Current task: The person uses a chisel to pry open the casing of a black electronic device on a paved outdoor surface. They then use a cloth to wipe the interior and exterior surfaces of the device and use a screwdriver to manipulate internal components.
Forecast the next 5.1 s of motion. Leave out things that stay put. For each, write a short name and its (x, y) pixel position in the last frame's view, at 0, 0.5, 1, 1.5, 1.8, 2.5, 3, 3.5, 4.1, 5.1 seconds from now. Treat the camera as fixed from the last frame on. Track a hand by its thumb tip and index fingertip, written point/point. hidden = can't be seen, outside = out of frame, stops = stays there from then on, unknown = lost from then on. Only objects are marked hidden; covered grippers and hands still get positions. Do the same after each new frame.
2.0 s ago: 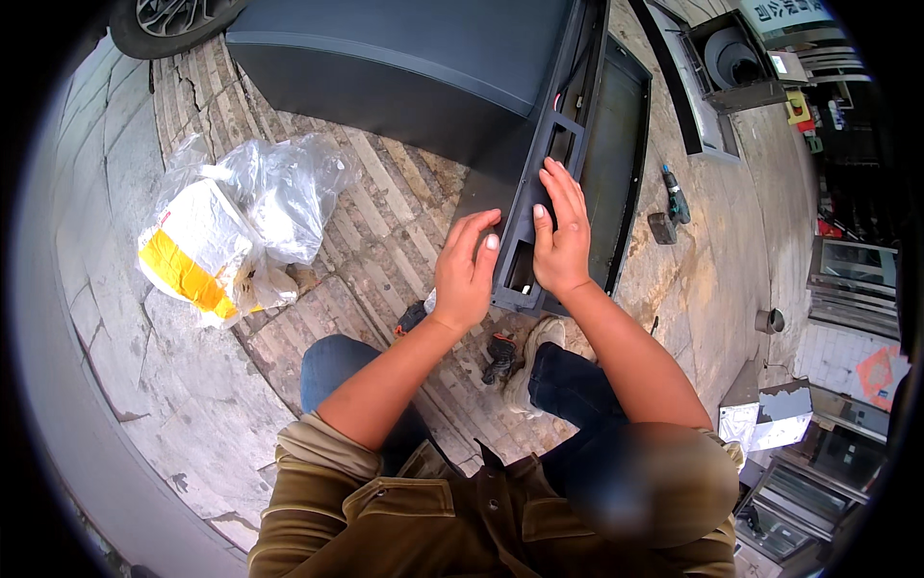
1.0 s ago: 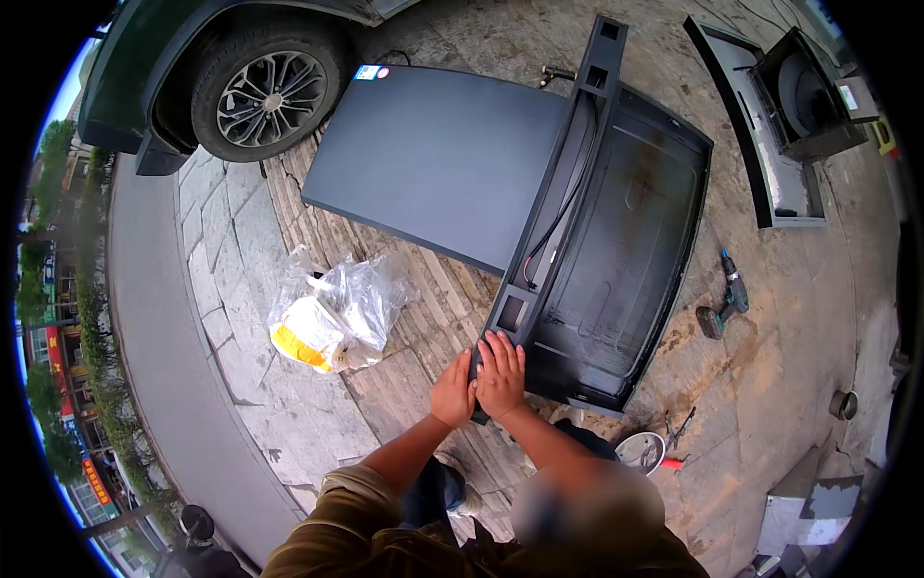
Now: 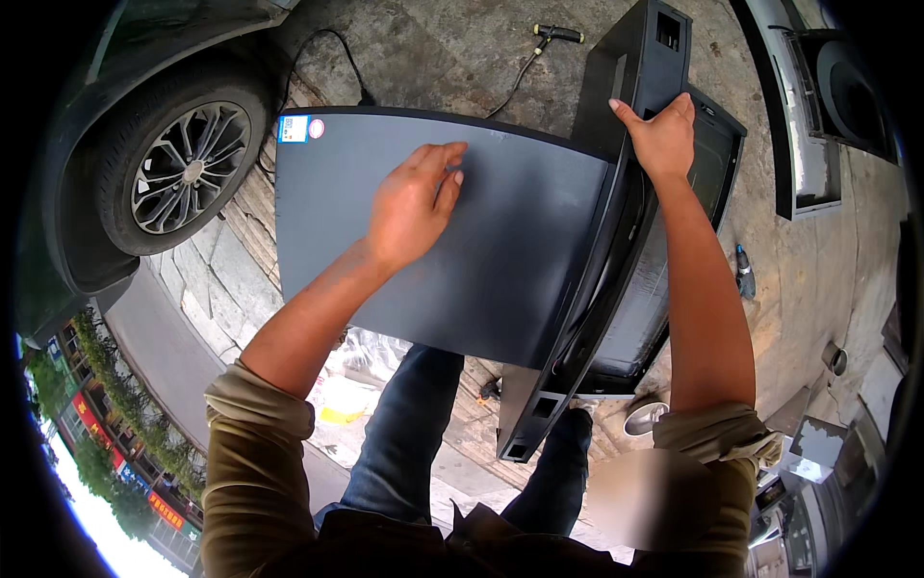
chisel with black and yellow T-handle: (528, 62) (528, 62) (523, 56) (513, 25) (505, 25) (560, 474) (559, 540) (537, 528) (544, 476) (547, 480)
left hand: (453, 180)/(463, 150) (494, 108)/(504, 99) (497, 109)/(497, 108) (509, 50)/(508, 56) (502, 42)/(502, 49) (484, 452)/(493, 449) (526, 516)/(533, 511) (528, 479)/(532, 479) (532, 436)/(530, 434) (529, 455)/(536, 455)
right hand: (616, 107)/(689, 99) (616, 109)/(682, 92) (617, 114)/(683, 93) (623, 114)/(687, 95) (625, 108)/(686, 93) (667, 471)/(639, 417) (591, 550)/(598, 534) (542, 546)/(553, 537) (546, 482)/(553, 478) (551, 483)/(551, 467)

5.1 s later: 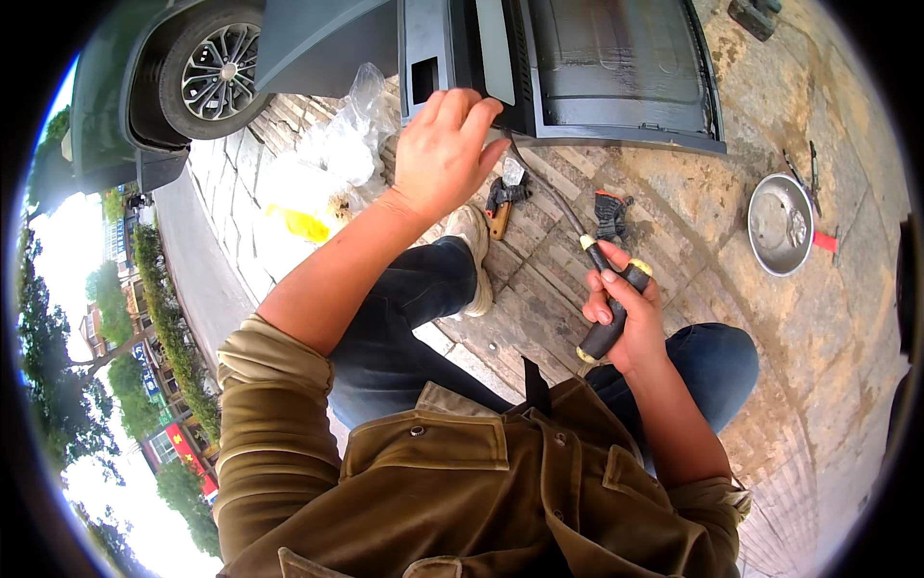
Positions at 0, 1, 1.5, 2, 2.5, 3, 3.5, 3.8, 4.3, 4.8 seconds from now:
chisel with black and yellow T-handle: (567, 211) (567, 161) (553, 155) (563, 213) (531, 260) (485, 269) (492, 244) (494, 230) (555, 233) (593, 236)
left hand: (499, 146)/(491, 105) (483, 121)/(463, 54) (485, 122)/(460, 56) (485, 118)/(464, 54) (551, 290)/(546, 260) (485, 274)/(508, 258) (484, 261)/(512, 247) (479, 253)/(511, 241) (563, 262)/(566, 264) (608, 251)/(608, 253)
right hand: (606, 275)/(601, 244) (614, 191)/(603, 172) (592, 185)/(588, 164) (604, 291)/(600, 252) (518, 370)/(529, 306) (542, 163)/(541, 147) (451, 82)/(501, 92) (477, 84)/(508, 98) (500, 92)/(533, 99) (466, 95)/(496, 108)

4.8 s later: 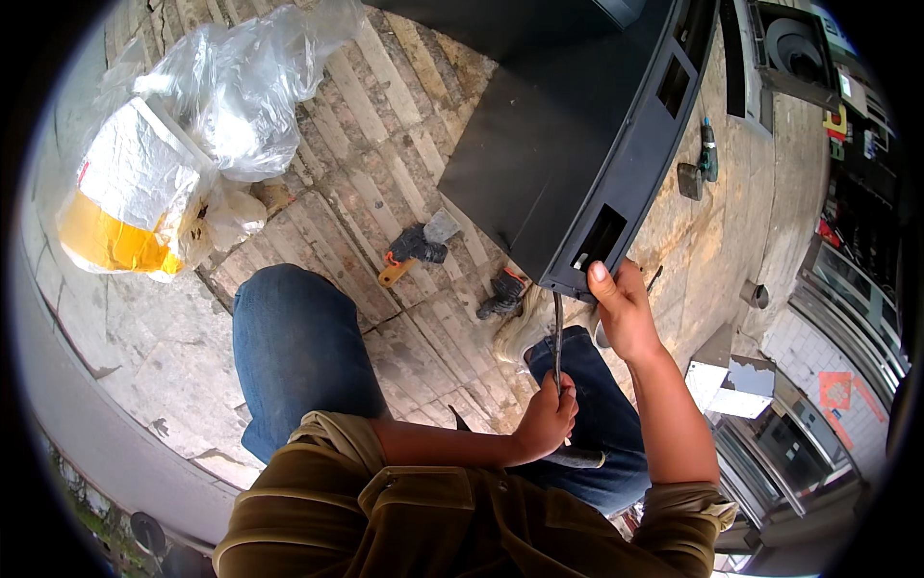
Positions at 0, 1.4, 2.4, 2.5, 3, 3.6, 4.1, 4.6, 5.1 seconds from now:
chisel with black and yellow T-handle: (557, 368) (578, 362) (578, 367) (578, 367) (402, 376) (403, 333) (579, 447) (666, 470) (578, 492)
left hand: (576, 391)/(572, 390) (602, 387)/(601, 390) (604, 389)/(604, 389) (609, 390)/(604, 388) (419, 397)/(429, 386) (464, 390)/(418, 310) (625, 548)/(558, 469) outside/(624, 504) outside/(517, 569)
right hand: (594, 262)/(573, 256) (599, 250)/(581, 252) (599, 234)/(574, 238) (599, 237)/(573, 240) (632, 250)/(590, 236) (648, 183)/(627, 166) (665, 430)/(623, 382) (674, 414)/(651, 406) (604, 425)/(580, 420)

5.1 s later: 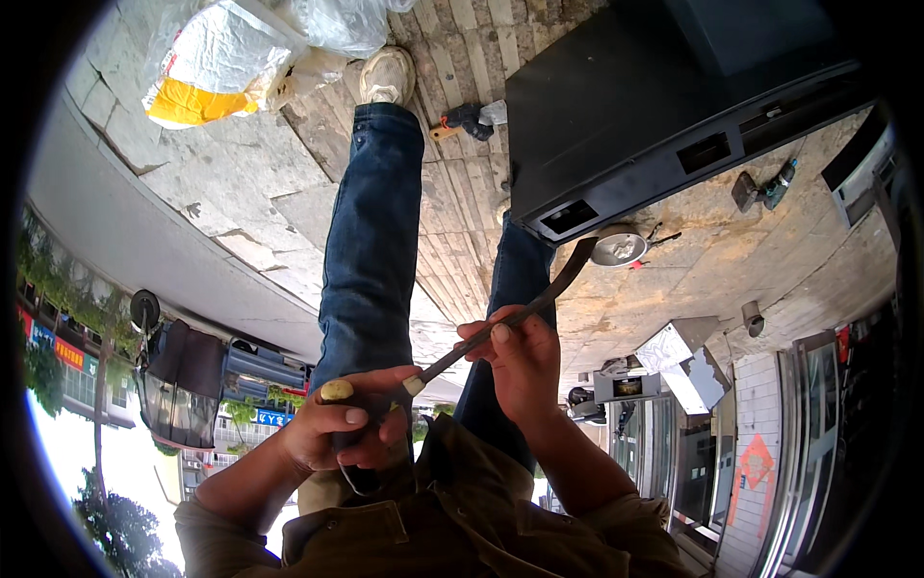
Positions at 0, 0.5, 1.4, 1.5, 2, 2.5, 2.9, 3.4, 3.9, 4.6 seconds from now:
chisel with black and yellow T-handle: (459, 351) (472, 318) (493, 289) (492, 291) (509, 309) (501, 300) (493, 295) (493, 299) (508, 300) (522, 287)
left hand: (358, 417)/(414, 372) (397, 408)/(438, 356) (424, 374)/(478, 318) (418, 373)/(472, 320) (464, 391)/(501, 343) (444, 378)/(490, 338) (423, 369)/(478, 332) (428, 375)/(473, 339) (455, 391)/(492, 349) (462, 385)/(517, 330)
right hand: (498, 327)/(490, 316) (505, 291)/(475, 271) (527, 258)/(498, 243) (524, 261)/(495, 245) (534, 276)/(506, 259) (530, 266)/(504, 256) (524, 263)/(501, 256) (525, 265)/(504, 259) (536, 269)/(510, 261) (546, 259)/(515, 252)

